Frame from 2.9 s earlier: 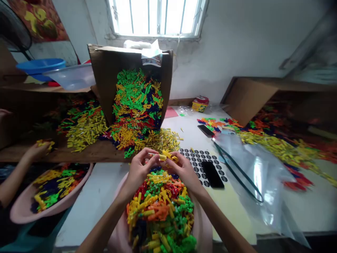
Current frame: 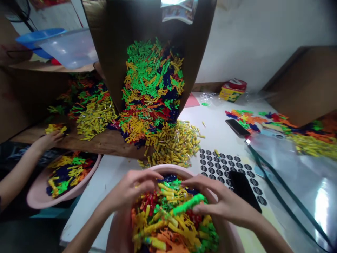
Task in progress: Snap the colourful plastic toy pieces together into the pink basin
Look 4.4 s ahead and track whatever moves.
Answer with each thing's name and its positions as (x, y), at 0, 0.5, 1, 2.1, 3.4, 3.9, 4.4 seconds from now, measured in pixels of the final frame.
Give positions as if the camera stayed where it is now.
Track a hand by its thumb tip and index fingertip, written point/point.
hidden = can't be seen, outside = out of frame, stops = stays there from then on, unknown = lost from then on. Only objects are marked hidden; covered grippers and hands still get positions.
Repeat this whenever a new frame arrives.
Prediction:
dark blue plastic toy gun: hidden (140, 144) (148, 144) (176, 165) (173, 178) stops
yellow plastic dart: hidden hidden (127, 145) (161, 166) hidden hidden hidden
left hand: (154, 178)/(158, 176) (144, 156)/(142, 157) (131, 146)/(132, 144) (169, 168)/(166, 167) (150, 148)/(150, 146) (151, 140)/(152, 140) (151, 141)/(150, 142)
right hand: (190, 199)/(182, 182) (145, 145)/(140, 141) (144, 140)/(145, 143) (176, 171)/(173, 165) (157, 131)/(155, 129) (162, 139)/(159, 133) unknown

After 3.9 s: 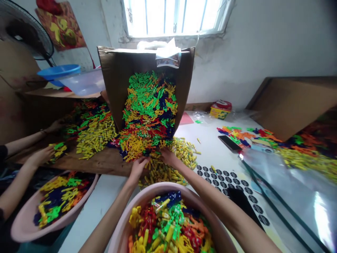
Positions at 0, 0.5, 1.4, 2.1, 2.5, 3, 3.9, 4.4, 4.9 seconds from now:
yellow plastic dart: hidden (148, 166) (161, 177) hidden hidden hidden hidden hidden hidden
yellow plastic toy gun: hidden hidden hidden hidden hidden (172, 165) (174, 178) (178, 174) (180, 177)
yellow plastic dart: hidden hidden hidden hidden hidden (159, 167) (162, 174) (167, 173) (169, 176)
left hand: (149, 159)/(150, 159) (150, 160)/(149, 161) (160, 184)/(161, 179) (150, 167)/(150, 169) (153, 159)/(151, 161) (159, 169)/(158, 167) (163, 174)/(162, 172) (167, 178)/(166, 175) (168, 180)/(167, 177)

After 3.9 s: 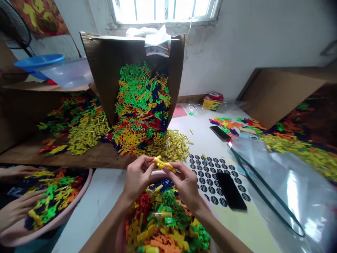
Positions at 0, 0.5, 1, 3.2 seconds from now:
yellow plastic dart: (154, 162) (158, 161) (160, 163) hidden
left hand: (155, 162)/(154, 161) (159, 165)/(158, 162) (160, 166)/(159, 165) (151, 148)/(151, 150)

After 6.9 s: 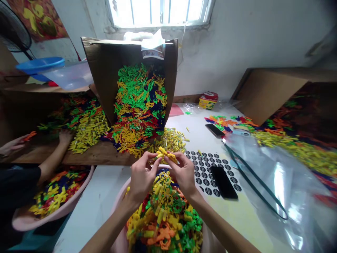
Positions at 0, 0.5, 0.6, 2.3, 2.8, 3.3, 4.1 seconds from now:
green plastic toy gun: hidden hidden hidden (163, 142) (168, 148) (170, 152) (168, 162)
yellow plastic dart: hidden hidden hidden hidden (149, 136) (156, 143) (157, 155)
left hand: (161, 159)/(158, 158) (160, 159)/(157, 159) (160, 160)/(157, 161) (153, 142)/(152, 144) (152, 143)/(147, 143) (161, 147)/(160, 148) (165, 161)/(160, 160)
right hand: (167, 155)/(167, 156) (168, 160)/(169, 160) (168, 162)/(168, 162) (164, 141)/(164, 138) (168, 151)/(171, 148) (170, 156)/(173, 155) (167, 168)/(171, 167)

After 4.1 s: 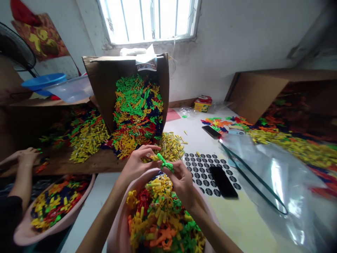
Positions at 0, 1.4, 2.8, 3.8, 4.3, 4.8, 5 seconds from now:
pink basin of toys: (163, 219) (163, 219) (163, 219) (163, 219) (163, 219) (163, 219) outside
yellow plastic dart: (154, 157) (149, 164) hidden hidden hidden hidden hidden
left hand: (161, 162)/(157, 162) (159, 168)/(156, 165) (142, 219)/(147, 203) unknown
right hand: (164, 169)/(168, 168) (162, 173)/(166, 172) (174, 231)/(169, 201) unknown

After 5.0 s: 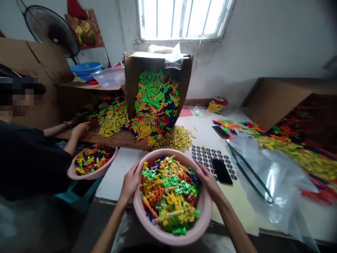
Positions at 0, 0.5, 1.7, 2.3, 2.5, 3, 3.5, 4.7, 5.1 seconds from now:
pink basin of toys: (172, 196) (158, 182) stops
dark blue plastic toy gun: hidden (175, 155) (174, 134) (170, 142) (169, 143) (170, 145) (169, 153) hidden hidden
yellow plastic dart: hidden hidden hidden (162, 139) (162, 141) (162, 143) (161, 149) hidden hidden
left hand: (142, 168)/(143, 161) (130, 156)/(130, 154) (160, 131)/(161, 135) (163, 139)/(163, 140) (163, 140)/(163, 141) (163, 143)/(161, 145) (164, 149)/(162, 151) (160, 135)/(158, 137) (162, 140)/(162, 139)
right hand: (196, 167)/(194, 160) (188, 160)/(184, 159) (169, 131)/(169, 135) (168, 135)/(169, 142) (168, 136)/(169, 143) (168, 139)/(169, 146) (168, 146)/(170, 153) (168, 137)/(168, 138) (168, 139)/(166, 140)

